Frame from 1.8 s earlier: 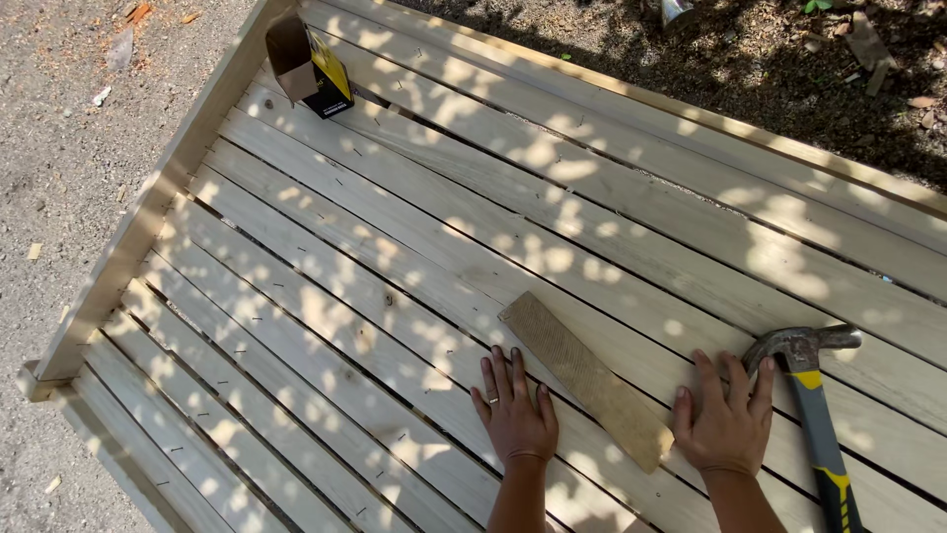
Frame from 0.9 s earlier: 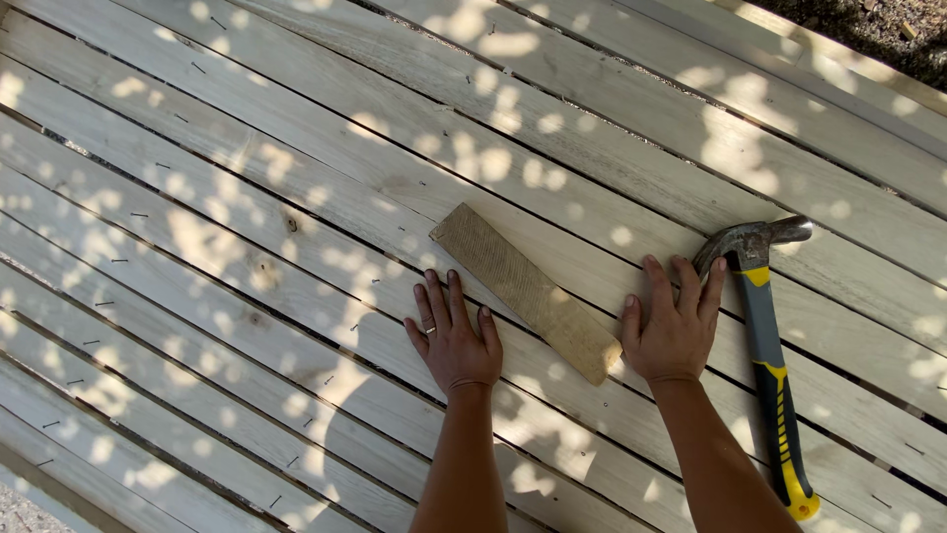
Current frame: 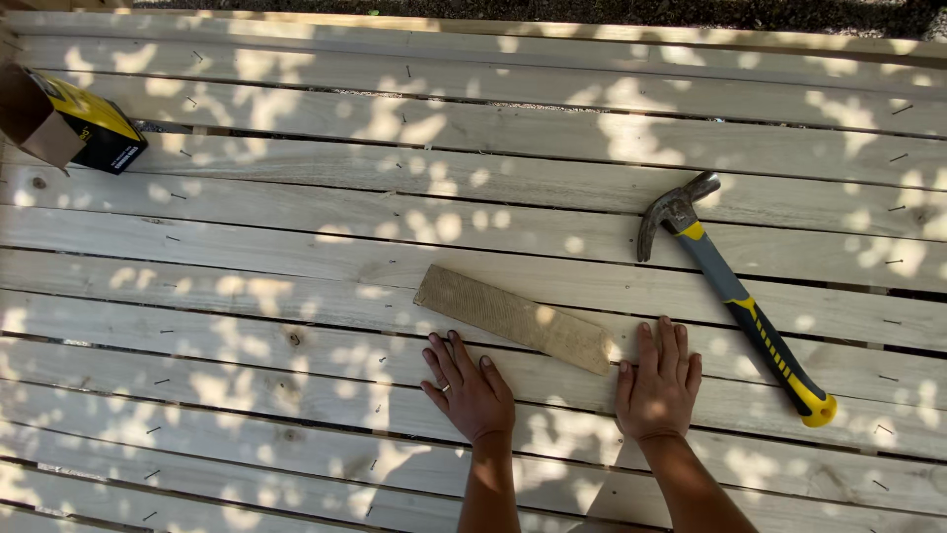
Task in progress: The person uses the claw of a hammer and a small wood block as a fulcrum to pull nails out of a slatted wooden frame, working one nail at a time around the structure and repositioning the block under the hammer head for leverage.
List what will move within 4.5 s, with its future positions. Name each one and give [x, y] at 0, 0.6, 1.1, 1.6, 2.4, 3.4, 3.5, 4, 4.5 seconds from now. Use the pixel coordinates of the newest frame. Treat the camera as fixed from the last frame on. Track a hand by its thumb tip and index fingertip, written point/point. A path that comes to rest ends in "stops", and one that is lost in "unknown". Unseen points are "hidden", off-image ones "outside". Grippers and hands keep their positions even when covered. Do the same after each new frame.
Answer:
claw hammer with yellow, grey and black handle: [729, 289] [729, 289] [729, 289] [729, 289] [729, 289] [729, 289] [729, 289] [722, 297] [721, 347]
left hand: [484, 364]/[452, 337] [478, 395]/[457, 355] [472, 379]/[453, 339] [466, 385]/[447, 344] [449, 369]/[428, 328] [626, 383]/[607, 336] [621, 386]/[602, 339] [612, 403]/[590, 358] [625, 409]/[602, 365]
right hand: [627, 363]/[645, 325] [614, 349]/[635, 311] [611, 333]/[633, 301] [606, 336]/[630, 303] [641, 493]/[682, 465] [581, 490]/[622, 459] [579, 494]/[617, 461] [684, 403]/[715, 383] [661, 387]/[692, 378]

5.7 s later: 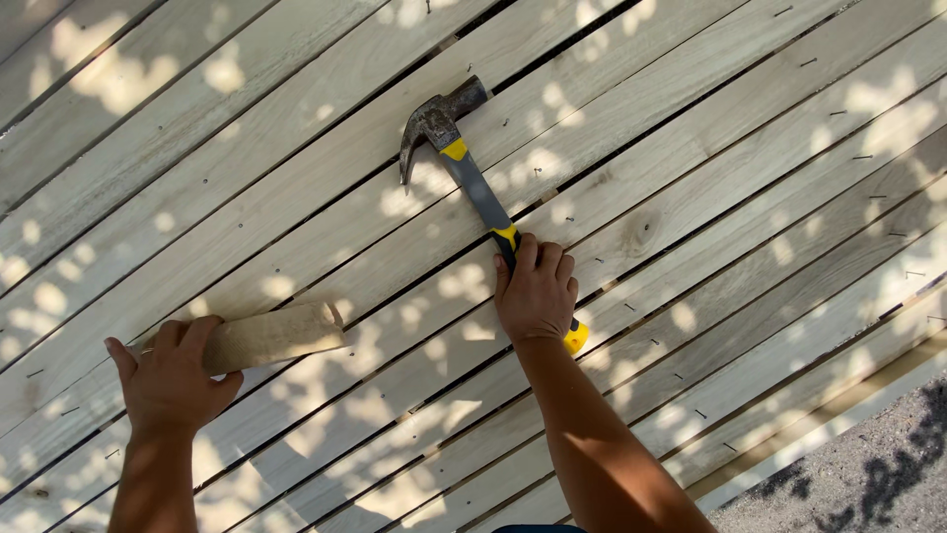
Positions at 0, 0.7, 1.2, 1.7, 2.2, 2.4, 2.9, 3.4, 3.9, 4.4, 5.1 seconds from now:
claw hammer with yellow, grey and black handle: [494, 218] [728, 281] outside outside outside outside outside outside outside outside outside
small flat wood block: [240, 342] [509, 332] [920, 314] [898, 179] [935, 167] stops
left hand: [236, 375]/[212, 315] [451, 333]/[456, 321] [793, 318]/[776, 292] [730, 209]/[721, 165] [920, 282]/[904, 195] [933, 257]/[910, 183] [885, 249]/[878, 196] [911, 257]/[906, 197] [920, 263]/[899, 208] [925, 264]/[899, 211] [916, 258]/[896, 217]
right hand: [497, 259]/[527, 236] [646, 339]/[655, 322] [932, 410]/[937, 397] [823, 414]/[829, 408] [934, 381]/[927, 391] outside outside outside outside outside outside

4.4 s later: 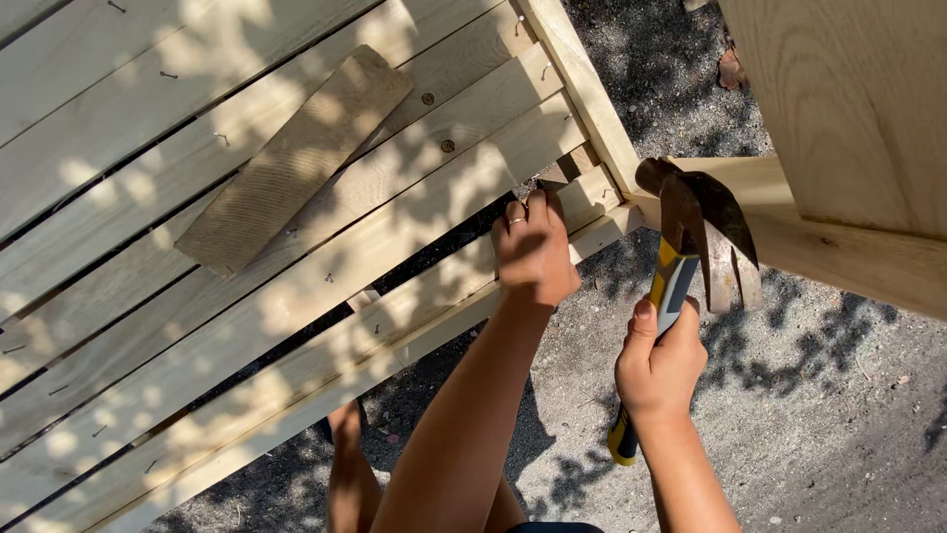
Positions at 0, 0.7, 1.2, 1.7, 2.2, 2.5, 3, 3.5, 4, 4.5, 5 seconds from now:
claw hammer with yellow, grey and black handle: [669, 296] [671, 296] [645, 299] [638, 297] [577, 306] [525, 303] [507, 309] [497, 306] [508, 307] [517, 307] [527, 288]
left hand: [567, 268]/[540, 210] [562, 261]/[543, 216] [562, 265]/[539, 214] [561, 260]/[540, 214] [535, 268]/[526, 195] [453, 189]/[464, 126] [437, 196]/[446, 139] [437, 205]/[444, 142] [436, 211]/[448, 148] [444, 208]/[455, 146] [462, 198]/[477, 133]
right hand: [641, 302]/[646, 306] [637, 294]/[645, 303] [627, 286]/[636, 295] [623, 282]/[635, 295] [573, 283]/[572, 294] [521, 288]/[512, 300] [509, 293]/[494, 304] [505, 285]/[489, 297] [511, 289]/[491, 302] [524, 286]/[509, 294] [525, 268]/[524, 280]

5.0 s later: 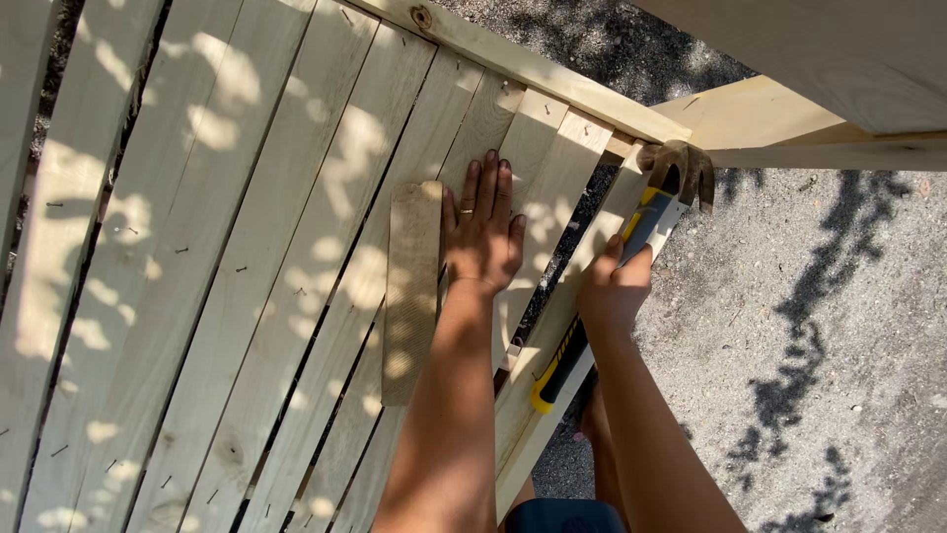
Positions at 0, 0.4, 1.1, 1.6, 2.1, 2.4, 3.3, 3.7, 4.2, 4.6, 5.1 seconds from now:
claw hammer with yellow, grey and black handle: [624, 252] [645, 232] [659, 242] [685, 325] [715, 323] [714, 323] [670, 312] [653, 286] [651, 323] [575, 424] [588, 426]
left hand: [524, 213]/[504, 154] [466, 315]/[436, 277] [590, 353]/[516, 332] [578, 333]/[512, 313] [582, 330]/[518, 306] [586, 332]/[514, 307] [583, 321]/[511, 299] [583, 310]/[512, 286] [519, 441]/[447, 446] [496, 449]/[433, 444] [512, 443]/[443, 430]
right hand: [613, 237]/[617, 246] [634, 207]/[645, 210] [642, 267]/[645, 264] [681, 359]/[678, 340] [688, 342]/[679, 323] [671, 355]/[674, 348] [648, 334]/[647, 312] [637, 297]/[649, 294] [621, 325]/[637, 327] [563, 441]/[571, 435] [566, 433]/[578, 435]

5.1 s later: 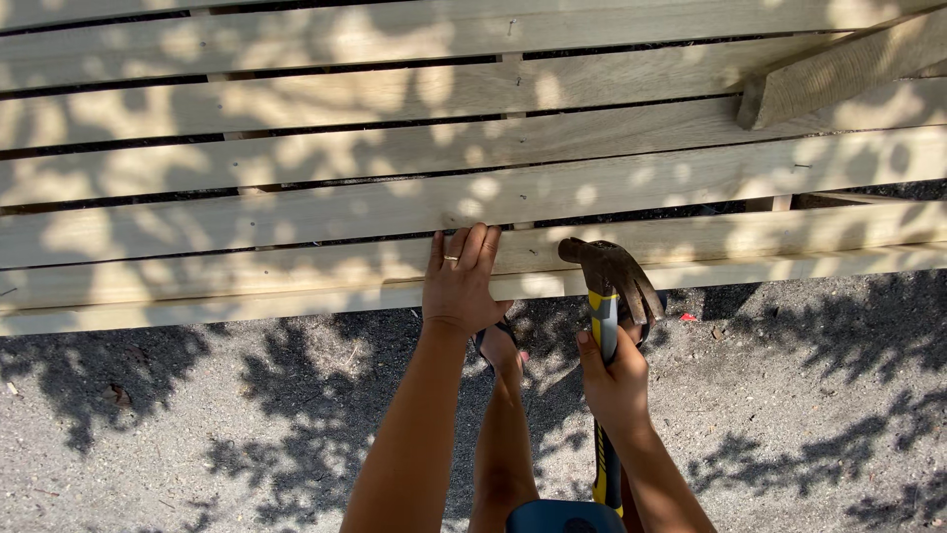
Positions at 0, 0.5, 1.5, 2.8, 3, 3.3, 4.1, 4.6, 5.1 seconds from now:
claw hammer with yellow, grey and black handle: [605, 348] [587, 345] [603, 323] [601, 324] [579, 321] [616, 351] [661, 352] [706, 355] [732, 332]
small flat wood block: [854, 68] [854, 68] [854, 68] [854, 68] [854, 68] [854, 68] [854, 68] [854, 68] [813, 59]
left hand: [509, 301]/[493, 227] [505, 302]/[492, 225] [514, 302]/[488, 209] [521, 300]/[501, 210] [518, 303]/[501, 210] [508, 301]/[510, 220] [587, 232]/[589, 174] [599, 227]/[589, 176] [654, 146]/[642, 85]
right hand: [581, 335]/[584, 347] [577, 341]/[583, 329] [591, 347]/[578, 349] [585, 318]/[585, 329] [559, 317]/[568, 326] [606, 332]/[600, 354] [646, 334]/[642, 351] [691, 332]/[689, 350] [752, 294]/[718, 310]

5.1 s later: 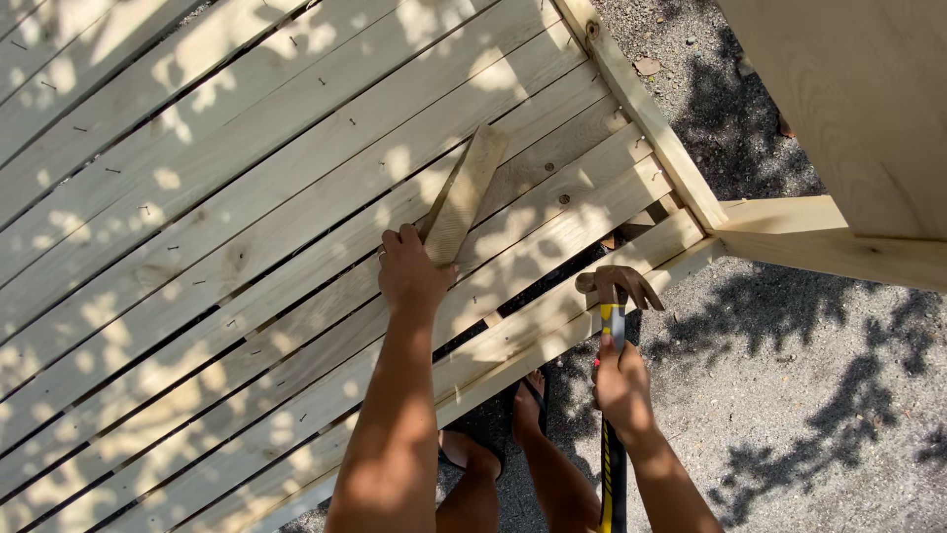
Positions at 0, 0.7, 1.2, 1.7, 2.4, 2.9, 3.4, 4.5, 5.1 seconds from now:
claw hammer with yellow, grey and black handle: [613, 370] [586, 371] [583, 374] [615, 370] [564, 383] [605, 355] [600, 359] [676, 282] [652, 303]
small flat wood block: [462, 200] [486, 284] [499, 275] [519, 273] [521, 268] [513, 269] [511, 258] [513, 246] [508, 253]
left hand: [454, 264]/[418, 230] [431, 337]/[444, 300] [452, 307]/[463, 279] [482, 304]/[483, 281] [501, 290]/[493, 300] [497, 300]/[489, 284] [493, 292]/[487, 272] [497, 255]/[481, 264] [506, 254]/[493, 265]
right hand: [608, 331]/[598, 353] [578, 327]/[572, 354] [585, 326]/[572, 362] [623, 325]/[598, 347] [573, 325]/[553, 355] [618, 282]/[589, 313] [603, 289]/[588, 326] [643, 229]/[644, 228] [606, 256]/[615, 262]

